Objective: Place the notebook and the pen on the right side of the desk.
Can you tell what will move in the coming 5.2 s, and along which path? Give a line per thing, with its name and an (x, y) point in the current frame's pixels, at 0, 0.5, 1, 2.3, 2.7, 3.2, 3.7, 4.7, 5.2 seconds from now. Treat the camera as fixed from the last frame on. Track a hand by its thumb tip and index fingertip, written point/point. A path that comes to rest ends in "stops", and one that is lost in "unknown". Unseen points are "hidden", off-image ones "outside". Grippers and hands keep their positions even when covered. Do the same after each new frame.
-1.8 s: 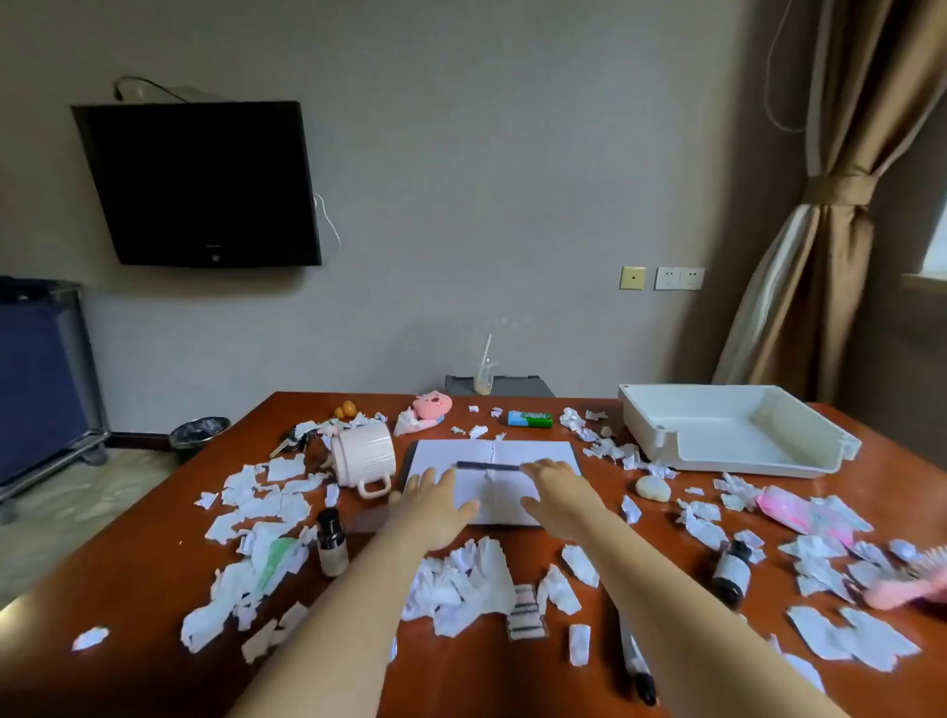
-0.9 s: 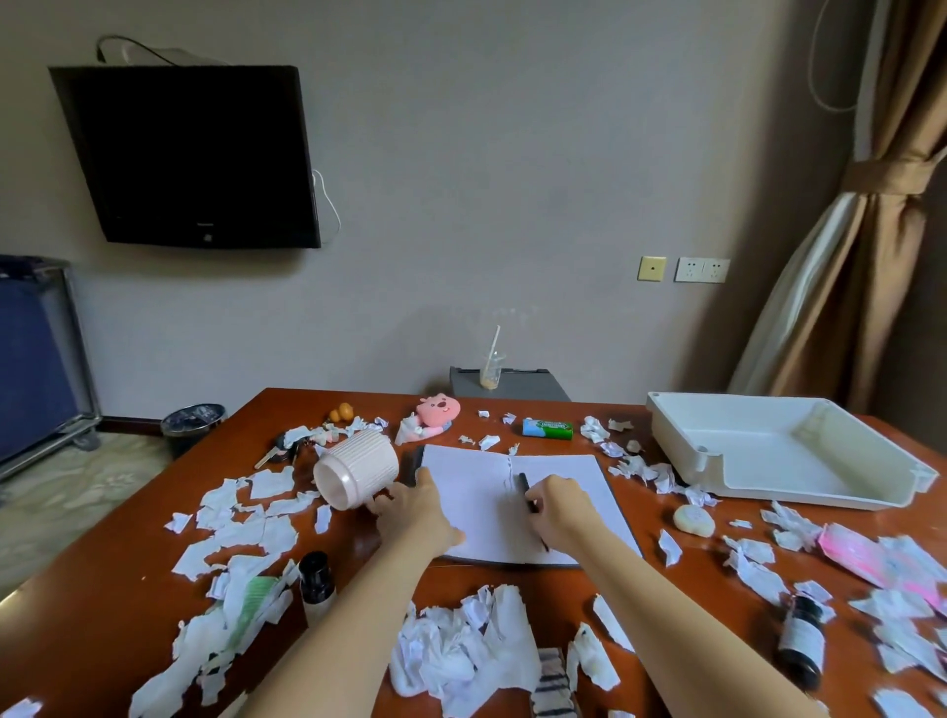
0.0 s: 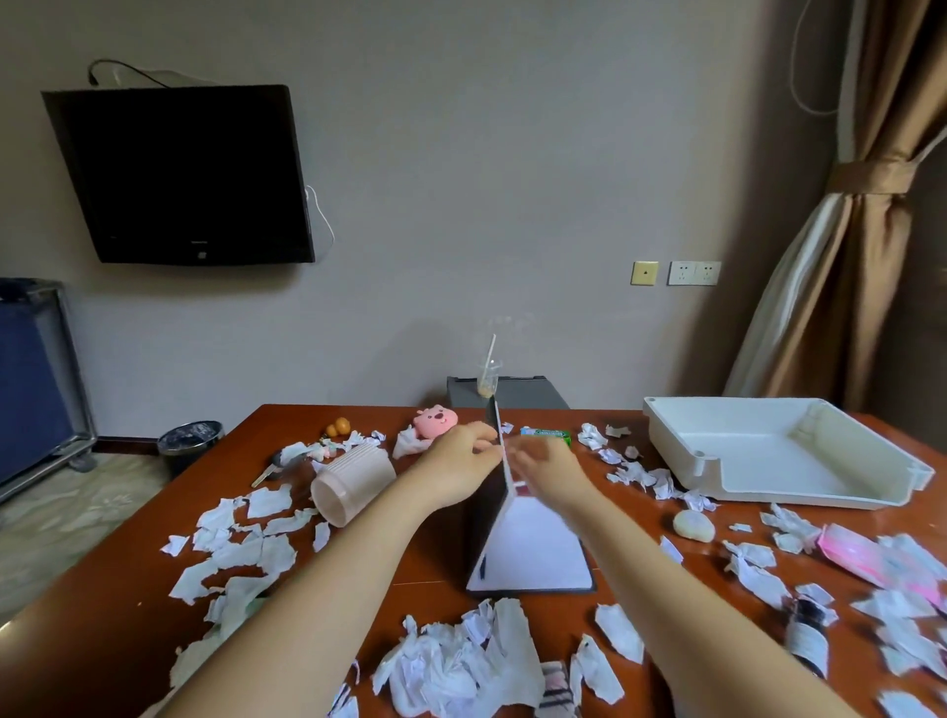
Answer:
black notebook: (518, 533) (526, 520) (523, 524) outside outside outside outside outside outside
left hand: (495, 446)/(503, 434) (521, 539)/(514, 498) (522, 548)/(481, 484) outside/(866, 428) outside outside outside (906, 491)/(863, 465) (583, 445)/(569, 410)
right hand: (511, 449)/(499, 450) (559, 522)/(560, 492) (546, 550)/(552, 522) outside outside outside outside (932, 472)/(932, 462) (646, 453)/(640, 441)

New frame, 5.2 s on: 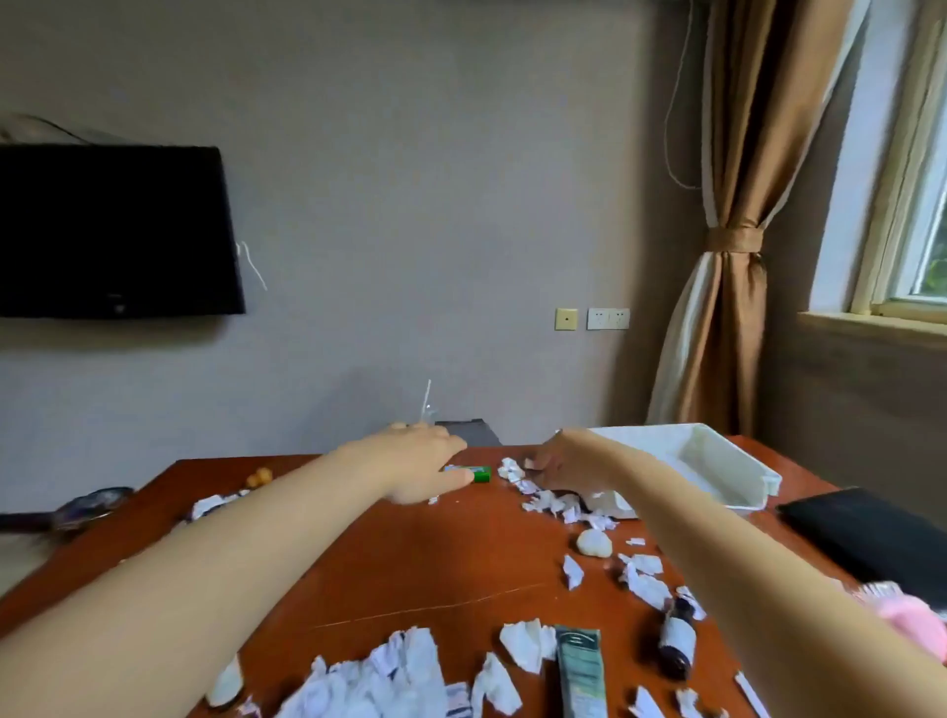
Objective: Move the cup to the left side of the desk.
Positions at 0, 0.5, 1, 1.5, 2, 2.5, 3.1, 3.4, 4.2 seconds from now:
pale pink ribbed mug: (277, 533) (277, 533) (268, 531) (279, 533) (291, 554) (295, 555) (240, 518) (130, 511) (47, 562)
left hand: (469, 469)/(463, 440) (263, 515)/(264, 469) (269, 518)/(259, 493) (281, 534)/(272, 485) (292, 568)/(276, 518) (310, 552)/(320, 485) (258, 516)/(244, 474) (153, 507)/(132, 465) (74, 550)/(38, 521)
right hand: (532, 474)/(531, 465) (351, 518)/(367, 511) (281, 518)/(297, 518) (291, 520)/(296, 506) (307, 546)/(297, 528) (349, 517)/(339, 515) (292, 472)/(287, 479) (183, 462)/(182, 475) (102, 510)/(91, 516)

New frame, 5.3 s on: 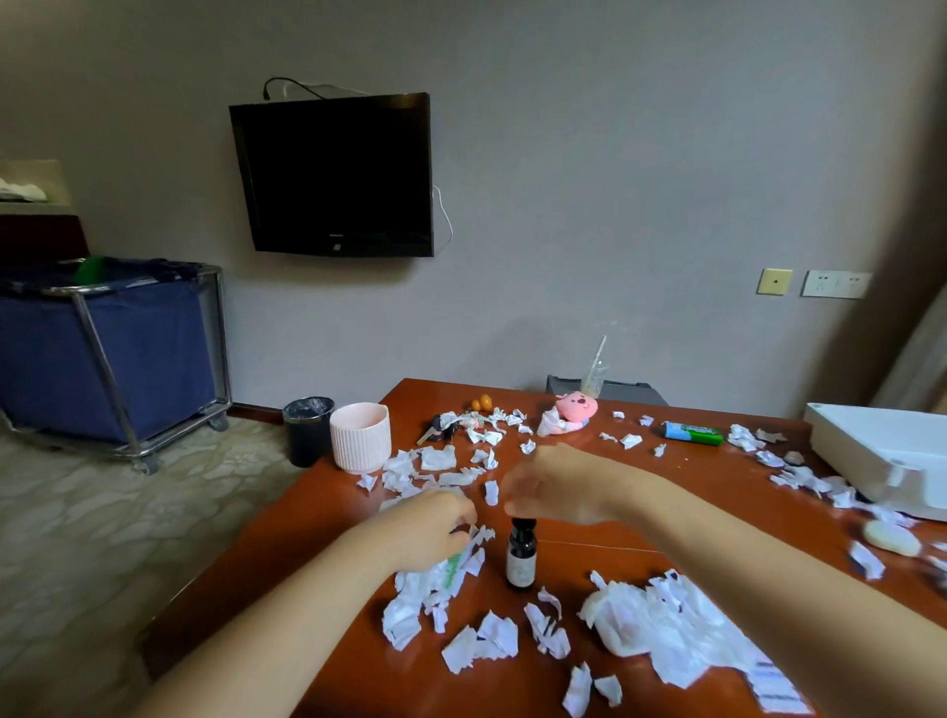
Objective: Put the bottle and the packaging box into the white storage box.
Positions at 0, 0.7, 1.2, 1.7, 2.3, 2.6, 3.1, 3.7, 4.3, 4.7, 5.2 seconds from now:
small dark bottle with white label: (521, 554) (538, 563) (579, 521) (784, 447) outside outside outside stops
green sachet: (453, 564) (443, 555) (484, 509) (691, 458) (926, 422) (930, 434) (903, 492) (922, 498) stops
green tube with black cap: (938, 675) (938, 675) (938, 675) (938, 675) (938, 675) (938, 675) (938, 675) (938, 675) (938, 675) outside outside
left hand: (468, 528)/(478, 513) (451, 561)/(452, 533) (496, 479)/(481, 486) (693, 432)/(694, 422) (888, 381)/(911, 388) (908, 395)/(929, 403) (886, 455)/(908, 468) outside/(932, 445) outside outside/(911, 615) outside/(864, 591)
right hand: (503, 500)/(496, 495) (533, 544)/(516, 525) (576, 503)/(567, 492) (786, 432)/(768, 419) outside outside outside/(946, 459) outside outside outside outside

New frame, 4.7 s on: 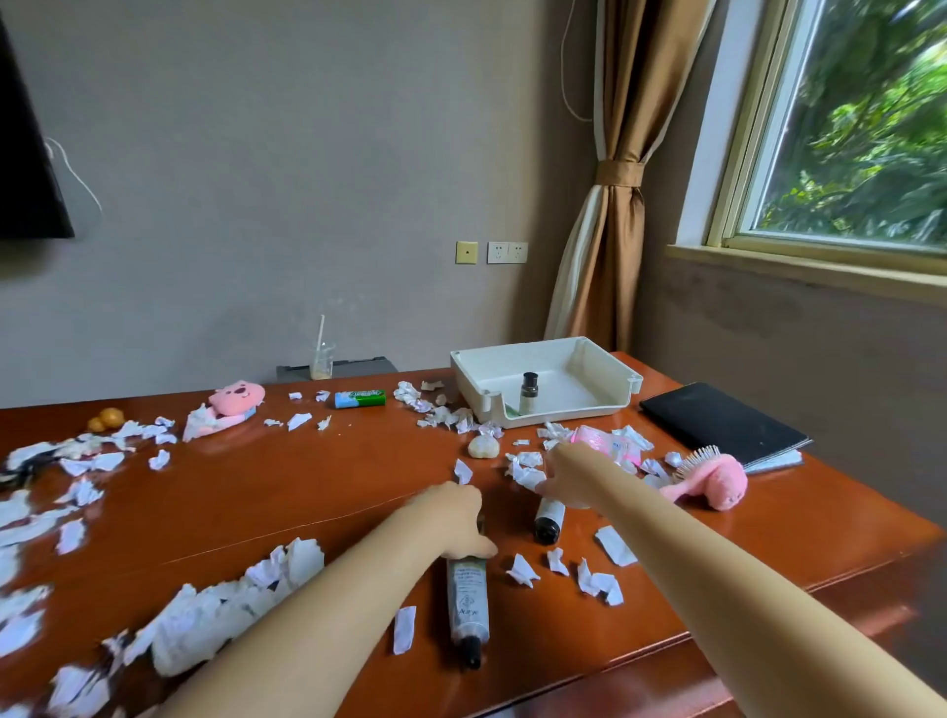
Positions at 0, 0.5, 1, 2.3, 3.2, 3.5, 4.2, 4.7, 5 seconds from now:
green tube with black cap: (468, 595) (470, 591) (449, 557) (501, 325) (488, 365) (507, 347) (515, 367) (517, 360) (517, 360)
small dark bottle with white label: (549, 515) (552, 519) (576, 509) (557, 367) (548, 394) stops
left hand: (496, 543)/(472, 506) (500, 537)/(452, 498) (485, 524)/(451, 489) (490, 299)/(493, 287) (485, 370)/(487, 352) (496, 363)/(503, 350) (490, 370)/(502, 367) (510, 363)/(513, 361) (499, 419)/(500, 413)
right hand: (539, 482)/(548, 470) (524, 490)/(547, 467) (548, 473)/(553, 457) (562, 345)/(554, 343) (549, 375)/(542, 372) (549, 375)/(542, 370) (545, 384)/(536, 373) (587, 404)/(576, 398) (603, 444)/(590, 427)

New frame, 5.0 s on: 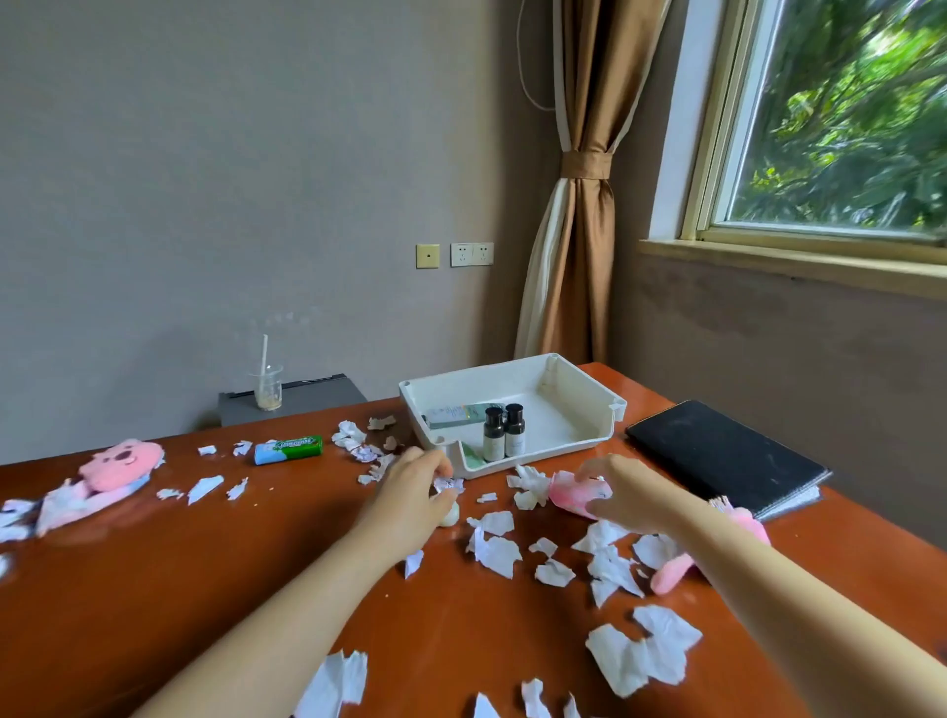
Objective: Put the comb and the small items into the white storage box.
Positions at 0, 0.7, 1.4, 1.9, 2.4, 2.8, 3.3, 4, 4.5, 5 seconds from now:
small white soap: (447, 512) (443, 522) (433, 442) (465, 402) (475, 436) hidden hidden hidden hidden hidden
pink packet: (580, 494) (571, 509) (564, 433) (537, 392) (530, 431) (537, 437) stops
pink hairbrush: (721, 536) (721, 536) (721, 536) (721, 536) (721, 536) (721, 536) (721, 536) (734, 559) (720, 554) (669, 540)
left hand: (455, 479)/(456, 471) (451, 516)/(445, 515) (450, 442)/(448, 428) (472, 405)/(467, 405) (474, 441)/(481, 432) (470, 419)/(479, 409) (503, 431)/(512, 441) (468, 614)/(464, 585) (455, 633)/(462, 583) (448, 633)/(462, 587)
right hand: (587, 500)/(570, 475) (567, 502)/(564, 489) (573, 405)/(560, 391) (548, 379)/(539, 367) (522, 406)/(526, 407) (542, 410)/(536, 398) (598, 453)/(578, 437) (676, 575)/(659, 563) (667, 581)/(658, 544) (677, 596)/(680, 541)

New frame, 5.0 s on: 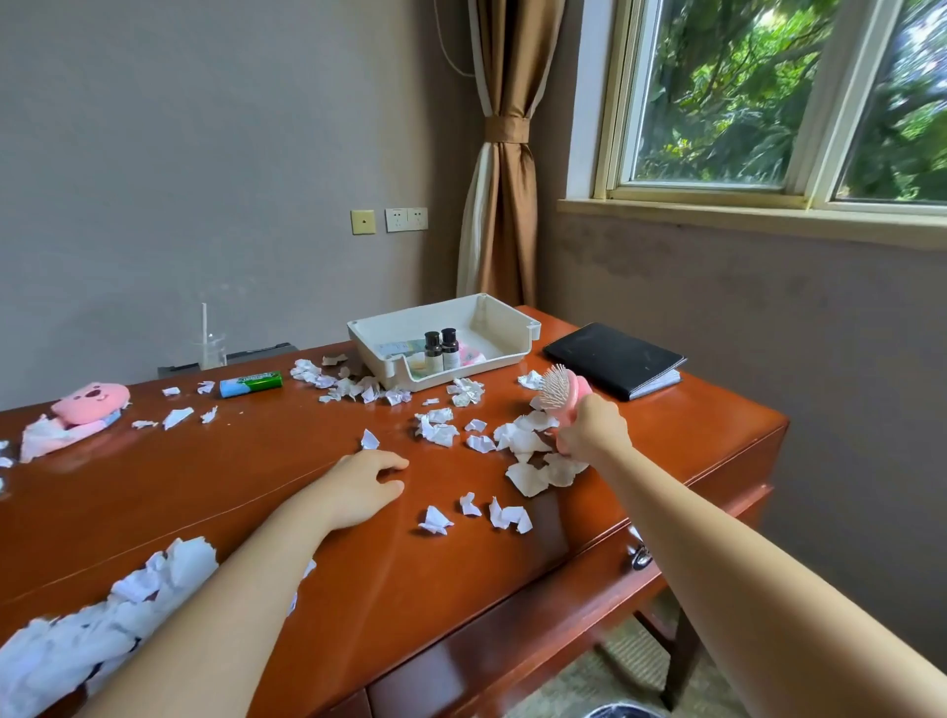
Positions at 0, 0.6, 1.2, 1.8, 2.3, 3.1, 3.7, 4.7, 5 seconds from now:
pink hairbrush: (561, 397) (439, 312) (350, 291) (422, 264) (473, 304) (465, 328) hidden (389, 325) hidden
green and blue gum tin: (250, 383) (250, 383) (258, 382) (352, 313) (404, 339) (407, 357) (402, 354) (402, 354) hidden
left hand: (404, 477)/(413, 453) (328, 408)/(329, 385) (265, 381)/(253, 362) (366, 314)/(353, 309) (403, 346)/(394, 331) (391, 343)/(392, 337) (346, 341)/(337, 341) outside outside
right hand: (572, 442)/(575, 408) (461, 341)/(464, 356) (374, 313)/(386, 335) (440, 286)/(447, 304) (497, 331)/(495, 335) (491, 336)/(491, 333) (414, 323)/(410, 324) (118, 439)/(112, 412) (103, 423)/(74, 398)

